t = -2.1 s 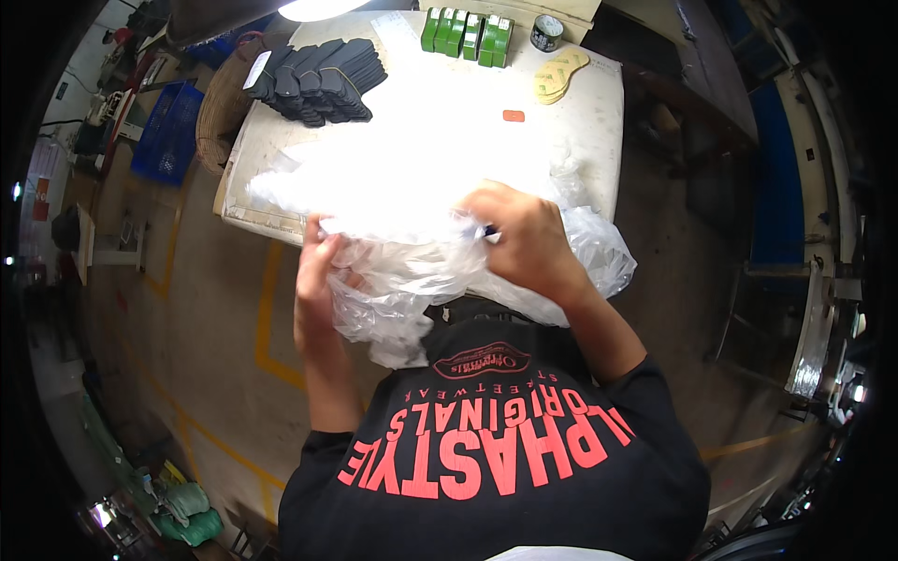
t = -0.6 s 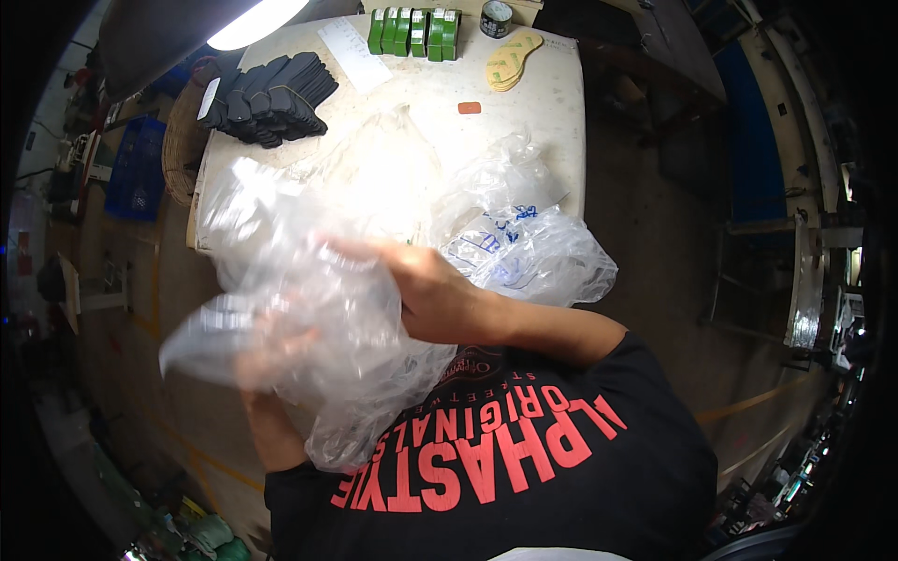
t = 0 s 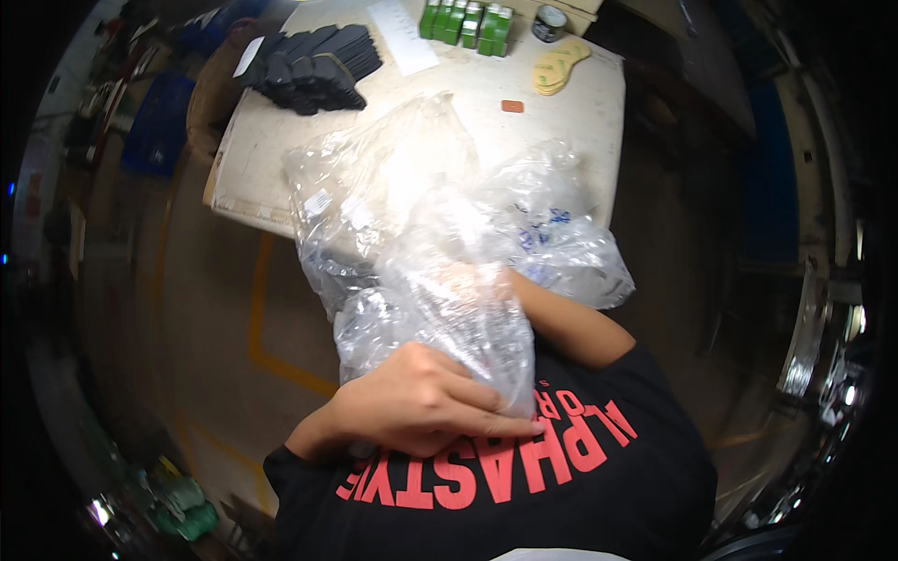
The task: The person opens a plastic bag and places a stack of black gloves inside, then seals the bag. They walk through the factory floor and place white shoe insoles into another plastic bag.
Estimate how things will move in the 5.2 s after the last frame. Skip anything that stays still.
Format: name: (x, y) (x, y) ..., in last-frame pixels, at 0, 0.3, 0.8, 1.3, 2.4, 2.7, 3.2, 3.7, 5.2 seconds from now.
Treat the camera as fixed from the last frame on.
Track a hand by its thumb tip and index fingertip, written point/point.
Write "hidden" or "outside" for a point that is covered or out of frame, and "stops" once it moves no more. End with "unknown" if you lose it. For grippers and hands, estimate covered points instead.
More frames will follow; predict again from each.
clear plastic bag: (442, 316) (494, 266) (546, 219) (493, 216) (230, 253) (224, 247) (245, 243) (325, 210) (514, 82)
clear plastic bag with blue handwriting: (561, 255) (561, 255) (561, 255) (561, 255) (561, 255) (549, 245) (703, 216) (655, 239) (587, 226)
blue pen: hidden hidden hidden (459, 282) (552, 247) (603, 200) (674, 212) (745, 229) (629, 130)
left hand: (460, 424)/(526, 428) (532, 406)/(609, 378) (480, 375)/(543, 368) (367, 277)/(410, 236) (166, 297)/(181, 260) (163, 300)/(172, 259) (188, 285)/(182, 245) (259, 202)/(276, 176) (533, 186)/(526, 137)
right hand: (413, 295)/(398, 287) (494, 261)/(479, 245) (530, 260)/(521, 242) (474, 293)/(458, 266) (544, 288)/(546, 209) (598, 208)/(594, 184) (745, 224)/(746, 210) (727, 216)/(724, 197) (608, 167)/(608, 107)

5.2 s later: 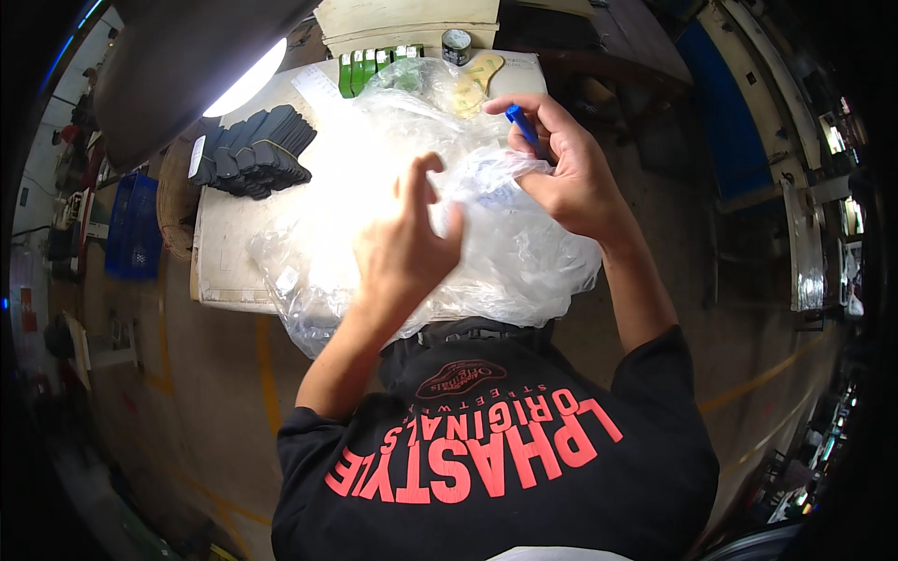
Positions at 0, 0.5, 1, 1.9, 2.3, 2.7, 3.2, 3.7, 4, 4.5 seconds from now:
clear plastic bag with blue handwriting: (505, 231) (424, 140) (328, 287) (308, 253) stops
yellowish clear plastic bag with labels: (316, 273) (316, 273) (357, 251) (388, 236) (308, 246) (306, 213) (466, 276) (440, 234) (442, 258) (478, 277)
crumpled translucent plastic bag: (475, 200) (475, 200) (475, 200) (524, 231) (528, 223) (521, 239) (546, 250) (541, 263) (579, 241) (589, 288)
blue pen: (525, 129) (535, 182) (541, 217) (604, 149) (612, 124) (553, 142) (537, 151) hidden hidden hidden
left hand: (457, 210)/(436, 169) (297, 304)/(289, 289) (255, 354)/(256, 344) (360, 302)/(345, 299) (263, 336)/(268, 307) (295, 355)/(295, 320) (377, 317)/(379, 279) (333, 243)/(348, 232) (375, 268)/(383, 264) (401, 248)/(419, 241)
right hand: (518, 169)/(497, 117) (485, 169)/(478, 134) (517, 231)/(514, 199) (589, 141)/(573, 135) (598, 122)/(580, 121) (539, 136)/(522, 140) (533, 161)/(488, 155) (493, 228)/(487, 212) (558, 233)/(540, 213) (557, 245)/(543, 193)

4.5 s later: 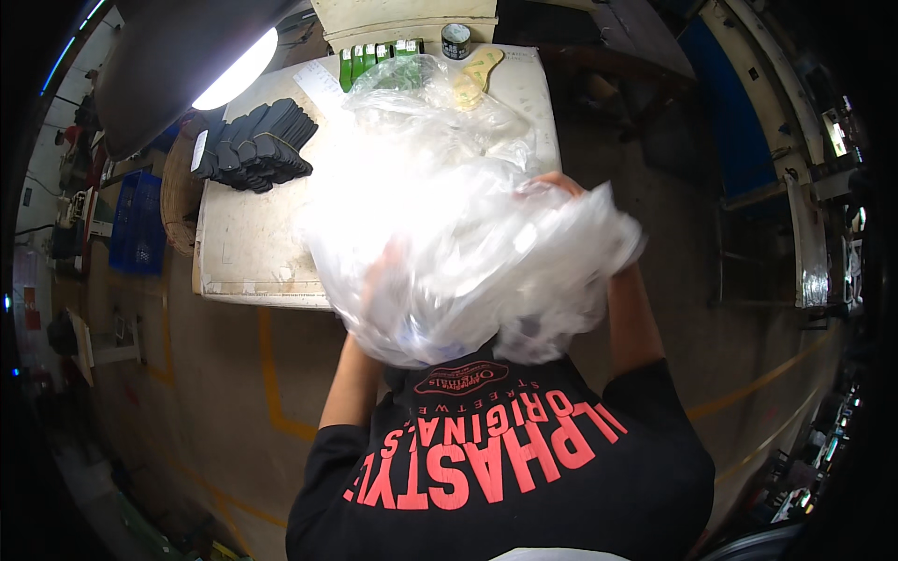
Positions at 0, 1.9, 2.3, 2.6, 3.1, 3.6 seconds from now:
clear plastic bag with blue handwriting: (292, 237) (292, 237) (337, 212) (340, 212) (335, 222) (264, 222)
yellowish clear plastic bag with labels: (456, 259) (503, 222) (546, 173) (500, 26) (478, 58) (485, 77)
blue pen: hidden hidden hidden hidden (459, 78) (449, 229)
left hand: (388, 235)/(407, 229) (454, 264)/(468, 246) (421, 222)/(401, 215) (408, 267)/(400, 252) (411, 272)/(398, 251) (352, 277)/(344, 274)
right hand: (540, 229)/(527, 178) (493, 267)/(511, 238) (595, 155)/(588, 148) (517, 39)/(524, 31) (452, 92)/(459, 73) (441, 233)/(447, 227)

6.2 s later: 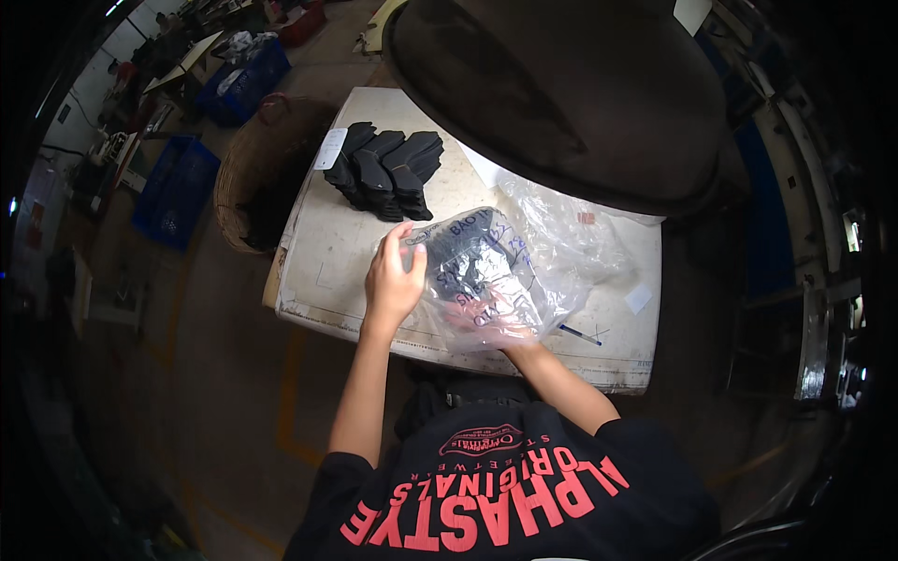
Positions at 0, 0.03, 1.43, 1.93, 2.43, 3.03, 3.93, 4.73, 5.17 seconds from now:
clear plastic bag with blue handwriting: (480, 280) (480, 280) (499, 313) (497, 315) (508, 325) (502, 312) (432, 326) (468, 330) (456, 313)
banded stack of black fabric pieces: (470, 259) (470, 259) (503, 307) (505, 309) (504, 306) (521, 301) (396, 292) (428, 289) (428, 289)
left hand: (422, 255)/(409, 228) (425, 252)/(412, 225) (412, 285)/(413, 283) (386, 264)/(389, 259) (424, 267)/(422, 277) (396, 247)/(412, 251) (357, 326)/(352, 308) (449, 322)/(449, 317) (433, 307)/(430, 298)
right hand: (491, 278)/(456, 293) (492, 280)/(457, 294) (549, 310)/(511, 301) (552, 311)/(515, 301) (558, 319)/(520, 307) (571, 311)/(532, 299) (397, 306)/(408, 301) (495, 322)/(494, 315) (487, 338)/(505, 328)

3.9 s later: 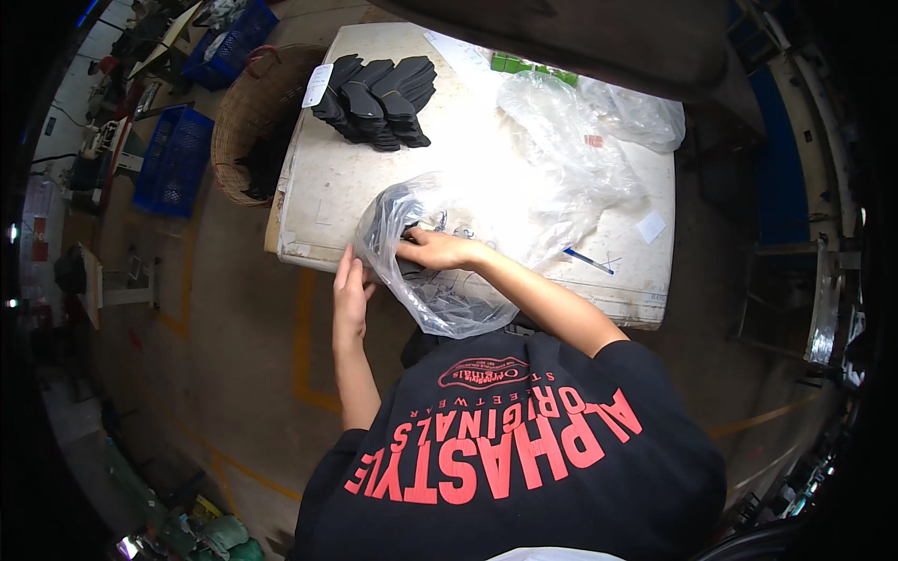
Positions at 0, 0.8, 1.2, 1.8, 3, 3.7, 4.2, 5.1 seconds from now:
clear plastic bag with blue handwriting: (435, 259) (473, 263) (461, 245) (457, 252) (438, 225) (456, 235) (437, 228) (442, 255)
banded stack of black fabric pieces: (393, 224) (423, 217) (423, 217) (423, 217) (420, 197) (412, 192) stops
banded stack of black fabric pieces: (403, 98) (403, 98) (403, 98) (403, 98) (403, 98) (403, 98) (417, 100) (484, 228)
left hand: (356, 264)/(352, 247) (453, 256)/(454, 250) (436, 241)/(434, 231) (426, 259)/(426, 250) (422, 198)/(408, 176) (441, 269)/(448, 247) (410, 290)/(417, 291) (399, 265)/(399, 212)
right hand: (397, 240)/(411, 235) (501, 253)/(501, 246) (493, 271)/(512, 261) (490, 281)/(501, 272) (472, 265)/(472, 261) (433, 184)/(438, 196) (403, 113)/(425, 98) (511, 276)/(509, 236)

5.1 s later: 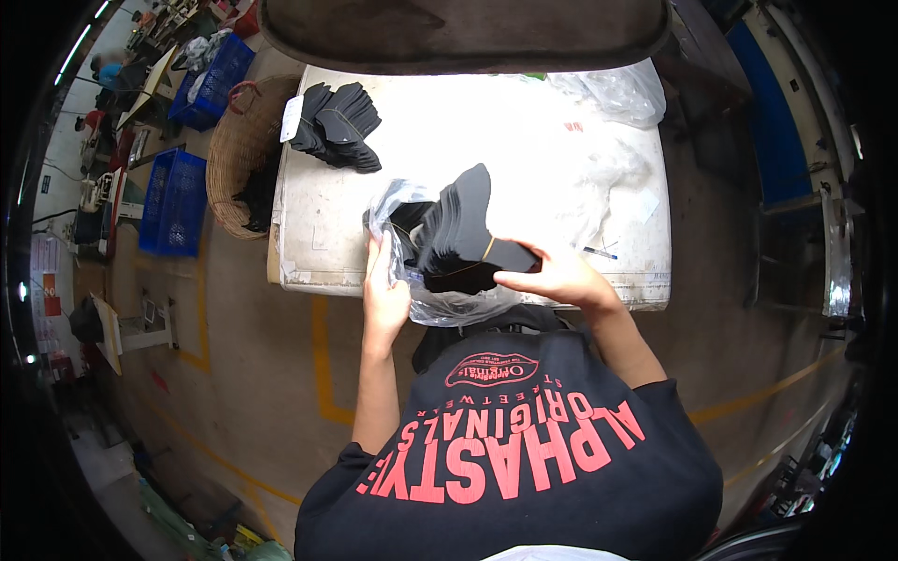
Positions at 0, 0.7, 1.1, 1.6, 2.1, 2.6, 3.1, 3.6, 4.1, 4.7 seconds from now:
clear plastic bag with blue handwriting: (435, 266) (435, 246) (442, 239) (446, 237) (450, 242) (450, 243) (452, 244) (448, 239) (445, 248) (447, 239)
banded stack of black fabric pieces: (466, 236) (417, 220) (429, 209) (428, 207) (439, 209) (434, 212) (436, 202) (439, 202) (444, 208) (444, 208)
left hand: (394, 281)/(386, 231) (393, 271)/(385, 225) (446, 252)/(432, 211) (445, 243)/(418, 199) (411, 218)/(394, 198) (422, 222)/(404, 199) (432, 217)/(416, 183) (420, 218)/(425, 185) (412, 219)/(414, 210) (365, 138)/(351, 121)
right hand: (499, 280)/(494, 239) (428, 251)/(422, 227) (467, 199)/(463, 182) (479, 227)/(465, 195) (474, 231)/(470, 220) (455, 210)/(444, 196) (453, 207)/(461, 196) (455, 207)/(464, 193) (472, 247)/(473, 229) (462, 261)/(460, 249)

